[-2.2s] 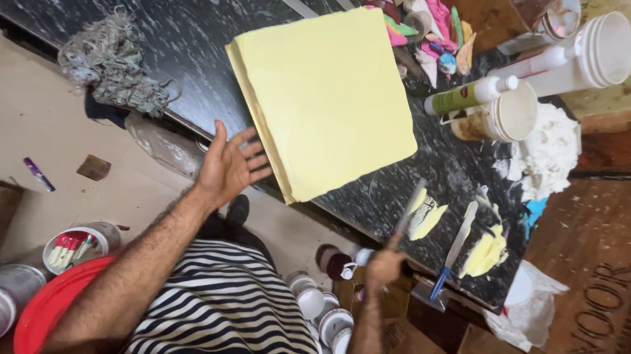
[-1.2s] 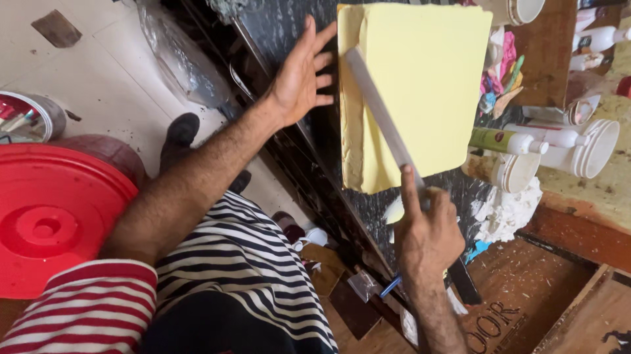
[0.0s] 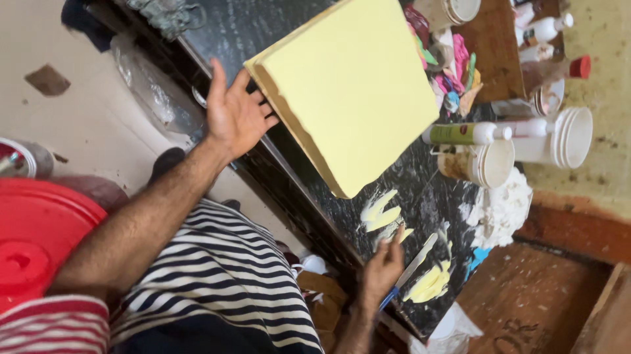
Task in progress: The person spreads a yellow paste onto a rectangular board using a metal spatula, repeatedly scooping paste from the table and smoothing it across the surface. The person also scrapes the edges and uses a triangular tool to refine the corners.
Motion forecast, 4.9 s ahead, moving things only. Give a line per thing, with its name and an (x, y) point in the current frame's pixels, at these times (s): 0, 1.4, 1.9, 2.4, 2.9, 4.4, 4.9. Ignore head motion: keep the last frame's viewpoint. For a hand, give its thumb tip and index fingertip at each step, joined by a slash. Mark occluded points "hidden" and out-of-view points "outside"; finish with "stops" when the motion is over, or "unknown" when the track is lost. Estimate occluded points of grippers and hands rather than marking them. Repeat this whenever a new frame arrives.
square yellow frosted cake on board: (345, 93) (344, 97) (331, 93) (336, 93) (331, 110) (342, 96) (319, 101)
long black-handled metal spatula: (392, 236) (360, 225) (380, 163) (341, 162) (346, 230) (345, 173) (380, 245)
left hand: (209, 62)/(260, 58) (200, 52)/(245, 50) (196, 57)/(249, 57) (201, 37)/(257, 44) (193, 29)/(240, 30) (209, 28)/(261, 30) (211, 49)/(240, 54)
right hand: (379, 236)/(396, 221) (346, 249)/(355, 241) (371, 218)/(376, 198) (373, 205)/(355, 183) (360, 277)/(361, 254) (375, 212)/(358, 191) (371, 277)/(385, 258)

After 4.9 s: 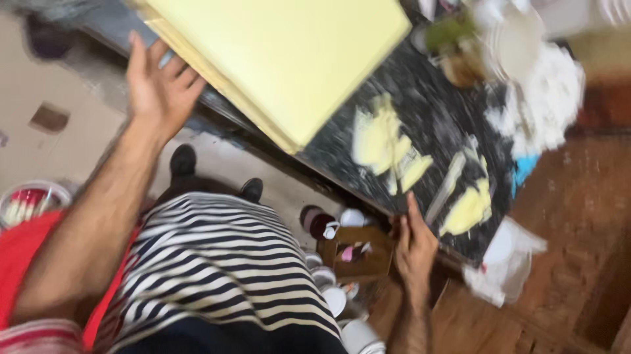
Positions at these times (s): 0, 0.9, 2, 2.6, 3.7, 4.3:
square yellow frosted cake on board: (281, 49) (268, 3) outside (270, 22) (248, 8) outside
long black-handled metal spatula: (404, 182) (388, 192) (417, 190) (399, 101) (408, 99) (408, 99)
left hand: (137, 38)/(180, 31) (282, 129)/(273, 100) (250, 74)/(248, 55) (261, 51)/(260, 35) (245, 58)/(243, 42) (225, 93)/(227, 73)
right hand: (401, 217)/(411, 194) (372, 215)/(378, 200) (379, 217)/(400, 202) (382, 120)/(394, 112) (397, 111)/(420, 112) (390, 118)/(413, 122)

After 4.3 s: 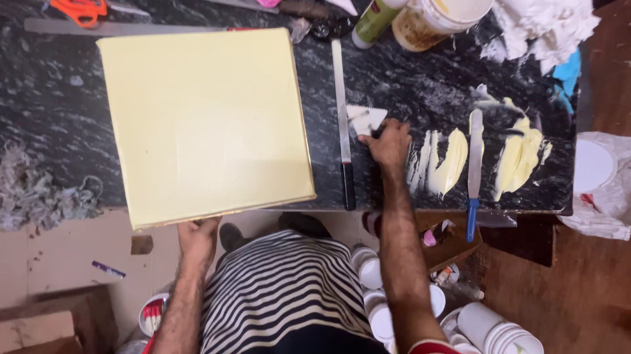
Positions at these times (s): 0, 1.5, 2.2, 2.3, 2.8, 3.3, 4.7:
square yellow frosted cake on board: (207, 128) (215, 123) (218, 136) (217, 139) (223, 142) (216, 145) (215, 141)
white triangular serrated scraper: (365, 120) (352, 83) (321, 138) (317, 164) (321, 205) (360, 122) (361, 147)
left hand: (217, 217)/(211, 202) (191, 216)/(184, 181) (203, 218)/(196, 177) (205, 218)/(198, 176) (221, 217)/(214, 181) (205, 226)/(209, 196) (221, 221)/(231, 210)
right hand: (363, 140)/(385, 129) (360, 105)/(360, 97) (326, 166)/(331, 150) (324, 190)/(329, 174) (335, 226)/(338, 212) (363, 143)/(364, 133) (368, 169)/(368, 158)

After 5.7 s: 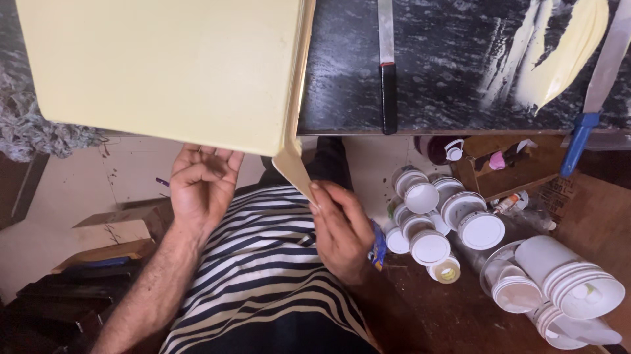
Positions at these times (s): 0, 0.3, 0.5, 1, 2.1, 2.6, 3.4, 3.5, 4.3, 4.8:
square yellow frosted cake on board: (168, 59) (164, 42) (156, 28) (177, 40) (180, 62) (182, 55) (129, 17) (127, 14) (135, 38) (134, 48)
white triangular serrated scraper: (294, 171) (480, 78) (448, 85) outside (340, 131) (353, 13) (469, 39) outside outside outside
clear rectangular plastic scraper: hidden hidden hidden hidden hidden hidden hidden hidden outside (291, 82)
left hand: (218, 173)/(213, 125) (240, 181)/(234, 127) (205, 157)/(206, 124) (155, 158)/(156, 127) (235, 187)/(235, 141) (169, 177)/(179, 137) (146, 163)/(155, 127) (148, 164)/(153, 125) (158, 171)/(141, 119) (120, 171)/(78, 109)
right hand: (317, 201)/(318, 184) (468, 127)/(466, 118) (447, 107)/(452, 103) (371, 52)/(377, 27) (356, 161)/(359, 143) (353, 67)/(359, 37) (491, 73)/(490, 60) (502, 15)/(496, 3) outside outside

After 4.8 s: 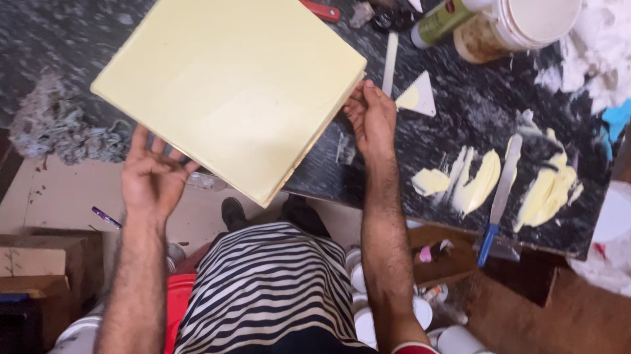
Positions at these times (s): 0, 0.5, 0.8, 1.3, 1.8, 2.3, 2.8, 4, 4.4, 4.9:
square yellow frosted cake on board: (231, 84) (236, 86) (242, 92) (220, 59) (231, 72) (244, 79) (241, 79) (241, 86) (216, 74) (223, 77)
left hand: (178, 168)/(158, 110) (177, 166)/(150, 104) (178, 157)/(157, 99) (174, 163)/(167, 128) (182, 161)/(157, 98) (195, 165)/(168, 106) (131, 143)/(166, 113) (122, 127)/(162, 100) (95, 144)/(153, 109) (110, 125)/(156, 96)
right hand: (372, 84)/(358, 84) (344, 110)/(337, 122) (302, 209)/(295, 210) (389, 197)/(404, 190) (371, 76)/(354, 79) (284, 190)/(277, 194) (402, 215)/(411, 197) (306, 210)/(302, 207) (403, 205)/(411, 190) (371, 68)/(353, 67)

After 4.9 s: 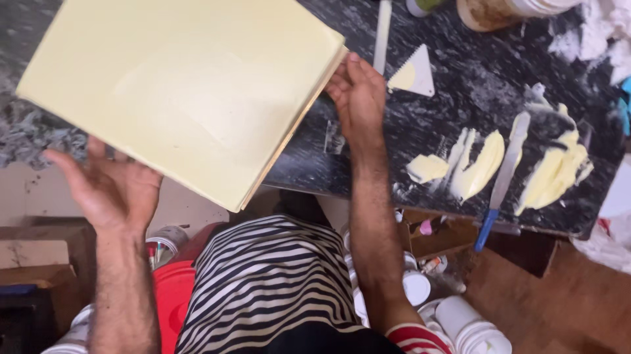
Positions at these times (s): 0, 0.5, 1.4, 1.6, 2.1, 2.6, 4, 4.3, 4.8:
square yellow frosted cake on board: (185, 81) (204, 87) (202, 80) (208, 85) (260, 62) (270, 53) (202, 82) (196, 77) (197, 83)
clear rectangular plastic scraper: (335, 138) (335, 138) (335, 138) (335, 138) (366, 129) (398, 188) (365, 60) (362, 69) (357, 86)
left hand: (53, 156)/(112, 107) (68, 160)/(120, 110) (136, 172)/(152, 130) (143, 184)/(162, 143) (135, 123)/(81, 110) (183, 85)/(177, 74) (214, 193)/(210, 162) (216, 194)/(214, 158) (223, 190)/(222, 149)
right hand: (357, 56)/(337, 54) (321, 118)/(313, 128) (394, 192)/(403, 173) (352, 158)/(365, 116) (381, 147)/(391, 147) (420, 189)/(425, 187) (355, 66)/(352, 57) (349, 76)/(350, 66) (343, 92)/(340, 88)

